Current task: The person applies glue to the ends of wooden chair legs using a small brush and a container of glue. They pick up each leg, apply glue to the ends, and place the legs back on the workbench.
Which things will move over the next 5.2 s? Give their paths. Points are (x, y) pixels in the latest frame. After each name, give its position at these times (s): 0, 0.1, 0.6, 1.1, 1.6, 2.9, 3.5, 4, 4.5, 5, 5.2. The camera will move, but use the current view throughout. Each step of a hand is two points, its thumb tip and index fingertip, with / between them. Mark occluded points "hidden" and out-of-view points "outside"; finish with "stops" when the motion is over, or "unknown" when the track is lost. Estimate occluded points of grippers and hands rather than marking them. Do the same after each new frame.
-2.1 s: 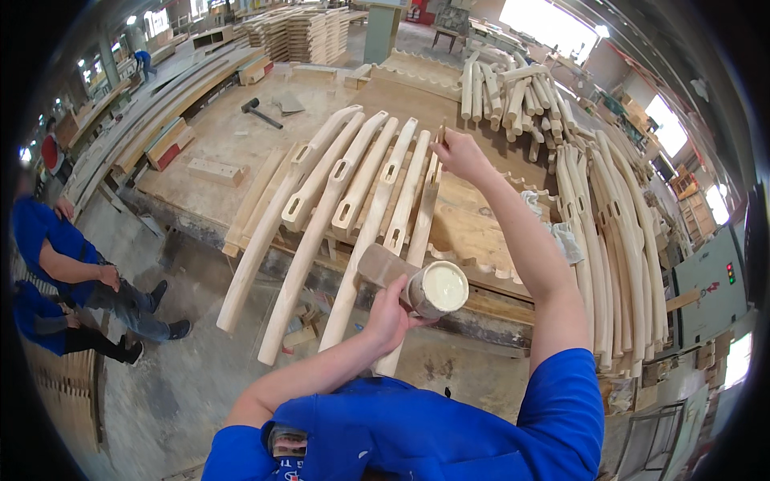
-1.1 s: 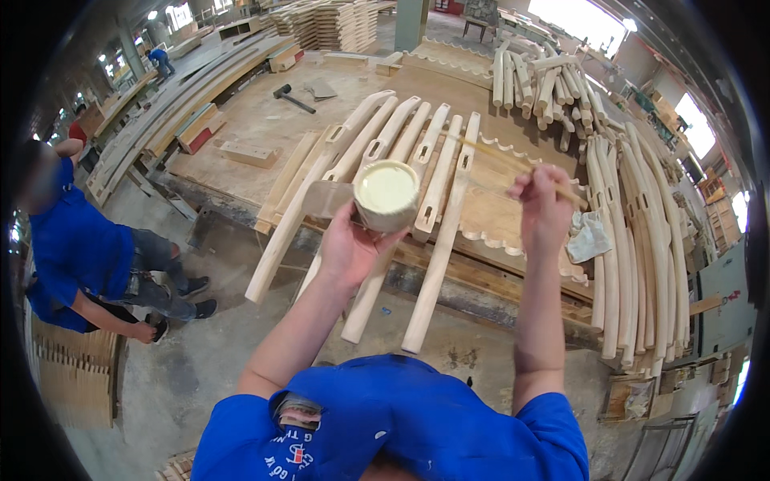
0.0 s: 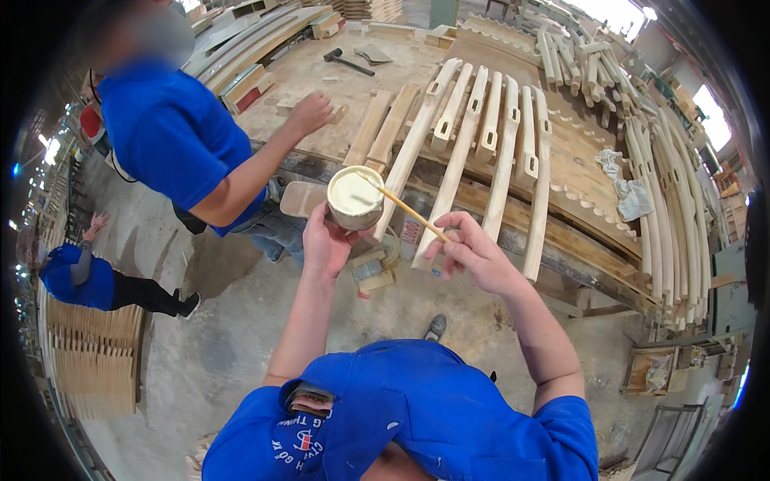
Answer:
round glue container: (356, 198) (359, 200) (368, 211) (379, 213) (378, 214) (365, 180) (368, 177) (401, 180) (428, 171) (408, 154) (410, 147)
thin wooden glue brush: (405, 208) (407, 216) (440, 221) (453, 230) (453, 225) (393, 223) (410, 203) (470, 175) (476, 148) (461, 130) (446, 129)
left hand: (325, 202)/(346, 192) (326, 204)/(348, 194) (335, 213)/(358, 204) (347, 214)/(371, 205) (347, 214)/(372, 205) (347, 196)/(359, 183) (347, 192)/(364, 179) (371, 168)/(393, 170) (398, 157)/(413, 160) (377, 140)/(390, 144) (379, 133)/(392, 137)
right hand: (449, 240)/(439, 232) (451, 236)/(443, 235) (482, 241)/(482, 234) (495, 250)/(496, 246) (500, 246)/(498, 241) (398, 266)/(391, 258) (429, 248)/(419, 241) (521, 181)/(506, 172) (513, 126)/(508, 128) (497, 126)/(499, 121) (480, 119)/(482, 118)

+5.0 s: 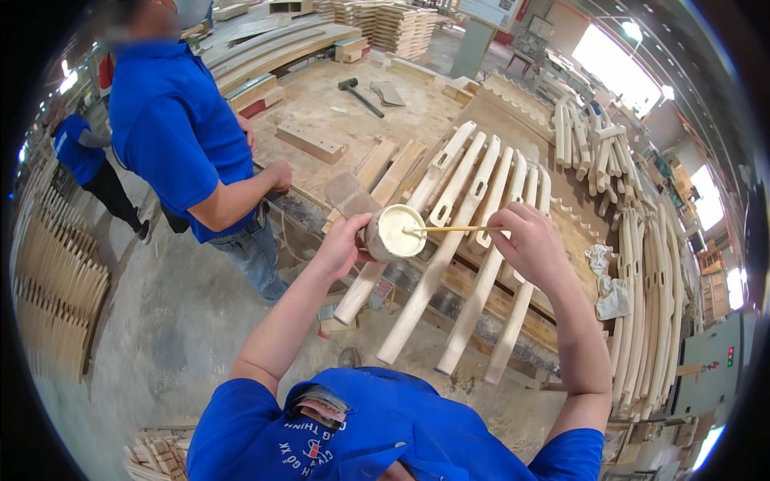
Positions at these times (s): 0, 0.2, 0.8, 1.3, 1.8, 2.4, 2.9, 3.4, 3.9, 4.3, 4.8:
round glue container: (396, 233) (399, 224) (424, 180) (395, 185) (360, 217) stops
thin wooden glue brush: (458, 228) (443, 224) (469, 197) (474, 170) (467, 167) (462, 170) (464, 164) (472, 171) (465, 181) (470, 173) (471, 166)
left hand: (366, 212)/(380, 217) (370, 203)/(383, 208) (399, 165)/(415, 170) (374, 175)/(390, 177) (340, 206)/(360, 205) stops
right hand: (497, 233)/(501, 228) (481, 222)/(484, 219) (490, 211)/(483, 219) (495, 181)/(493, 183) (486, 174)/(486, 176) (485, 174)/(485, 177) (487, 171)/(487, 174) (492, 181)/(492, 182) (485, 186)/(486, 186) (483, 181)/(484, 180) (488, 177)/(490, 177)

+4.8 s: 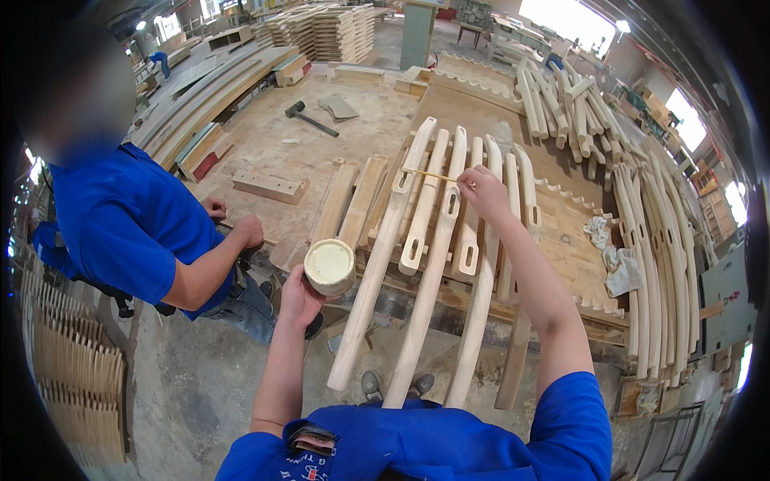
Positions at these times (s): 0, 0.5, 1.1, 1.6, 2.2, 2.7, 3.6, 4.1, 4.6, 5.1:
round glue container: (330, 266) (332, 262) (343, 244) (357, 251) (382, 252) (350, 254) (341, 258) (334, 261) (333, 277) (343, 302)
thin wooden glue brush: (439, 177) (437, 182) (423, 216) (418, 238) (435, 250) (451, 248) (457, 251) (458, 271) (451, 273) (450, 265)
left hand: (304, 264)/(325, 255) (306, 259)/(327, 250) (311, 247)/(329, 239) (323, 249)/(343, 242) (346, 248)/(370, 243) (319, 256)/(340, 248) (310, 260)/(331, 251) (301, 263)/(324, 252) (301, 286)/(321, 271) (313, 317)/(332, 298)
right hand: (461, 185)/(463, 184) (459, 191)/(461, 189) (460, 217)/(460, 212) (459, 238)/(465, 237) (470, 261)/(472, 265) (481, 254)/(482, 251) (484, 262)/(487, 261) (481, 282)/(484, 281) (477, 274)/(481, 273) (475, 269)/(479, 268)

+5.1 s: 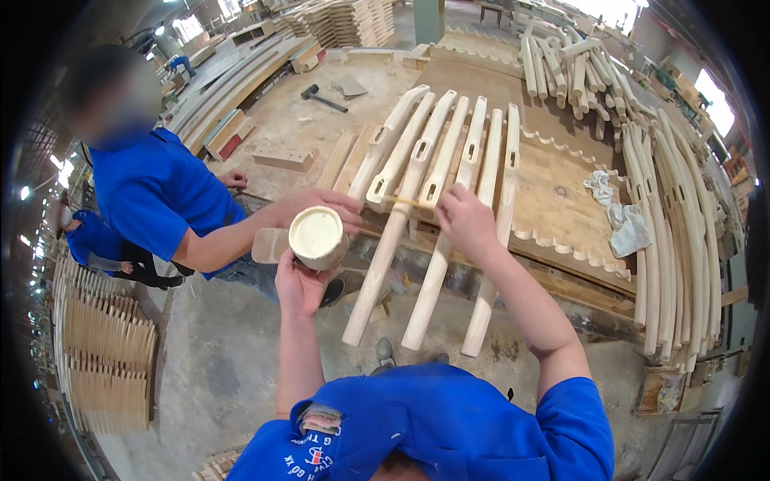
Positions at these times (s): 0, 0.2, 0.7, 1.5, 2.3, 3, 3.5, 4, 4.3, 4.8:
round glue container: (319, 237) (326, 242) (332, 232) (360, 217) (390, 189) (351, 216) (355, 215) (352, 218) stops
thin wooden glue brush: (416, 204) (413, 185) (415, 201) (391, 196) (436, 172) (451, 151) (456, 151) (459, 156) (456, 165) (448, 164)
left hand: (292, 248)/(310, 233) (298, 254)/(317, 240) (304, 241)/(323, 227) (328, 218)/(346, 209) (359, 187)/(377, 184) (324, 222)/(341, 214) (327, 221)/(345, 212) (324, 222)/(342, 214) stops
right hand: (441, 208)/(446, 208) (441, 195)/(447, 195) (447, 203)/(453, 205) (427, 179)/(433, 178) (469, 176)/(471, 175) (476, 156)/(479, 156) (473, 154)/(476, 156) (479, 159)/(483, 161) (479, 170)/(483, 171) (470, 168)/(473, 168)

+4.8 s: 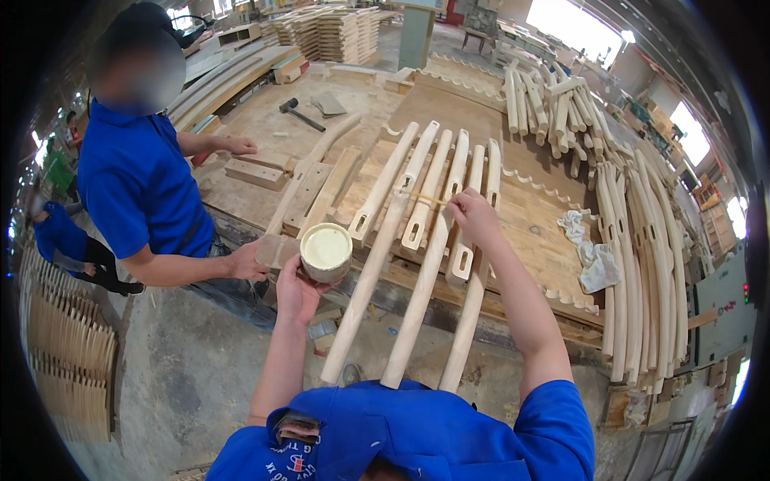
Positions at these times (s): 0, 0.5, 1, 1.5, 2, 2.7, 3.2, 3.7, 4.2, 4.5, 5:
round glue container: (326, 253) (321, 254) (322, 253) (322, 250) (348, 252) (375, 247) (362, 255) (325, 260) stops
thin wooden glue brush: (431, 200) (439, 189) (436, 194) (439, 195) (399, 230) (423, 245) (444, 240) (441, 229) (441, 237) (440, 239) (453, 228)
left hand: (298, 256)/(316, 247) (293, 258)/(312, 249) (295, 257)/(312, 247) (294, 255)/(313, 245) (316, 253)/(334, 245) (340, 246)/(360, 239) (332, 254)/(352, 248) (300, 265)/(318, 253) stops
right hand: (453, 205)/(454, 205) (457, 198)/(458, 197) (455, 201)/(456, 198) (462, 209)/(463, 207) (446, 218)/(444, 216) (457, 254)/(459, 250) (476, 251)/(475, 249) (471, 239)/(472, 240) (470, 243)/(469, 243) (472, 245)/(471, 244) (478, 239)/(479, 239)

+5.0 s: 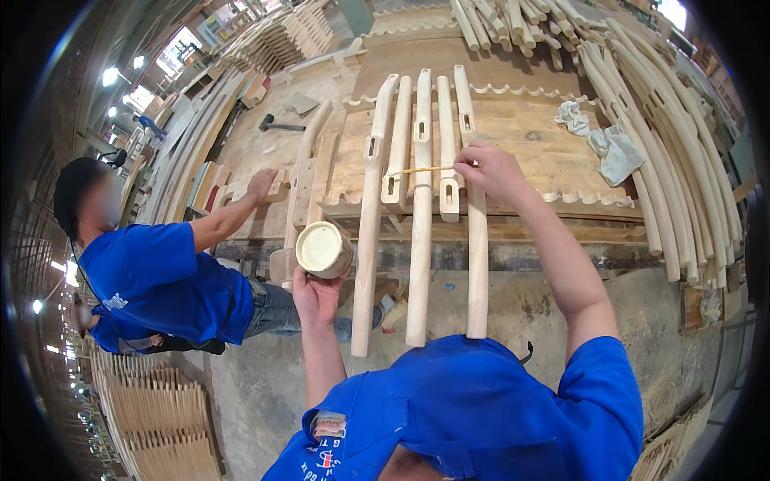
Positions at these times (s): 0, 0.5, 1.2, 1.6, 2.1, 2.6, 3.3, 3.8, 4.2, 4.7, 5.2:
round glue container: (324, 250) (323, 251) (327, 247) (341, 242) (380, 237) (386, 223) (393, 218) (374, 231) stops
thin wooden glue brush: (431, 168) (431, 187) (426, 186) (427, 190) (401, 211) (425, 194) (457, 122) (446, 123) (447, 125) (454, 136) (453, 127)
left hand: (303, 262)/(315, 245) (302, 263)/(315, 247) (305, 259)/(319, 242) (317, 255)/(333, 239) (349, 247)/(367, 233) (357, 235)/(375, 221) (364, 228)/(379, 215) (348, 244)/(364, 230) stops
right hand: (460, 169)/(463, 168) (465, 181)/(467, 180) (456, 178)/(458, 175) (458, 183)/(461, 179) (430, 180)/(433, 175) (464, 188)/(468, 183) (480, 121)/(481, 121) (469, 121)/(474, 122) (471, 123)/(478, 123) (480, 129)/(486, 129) (480, 128)/(486, 131)

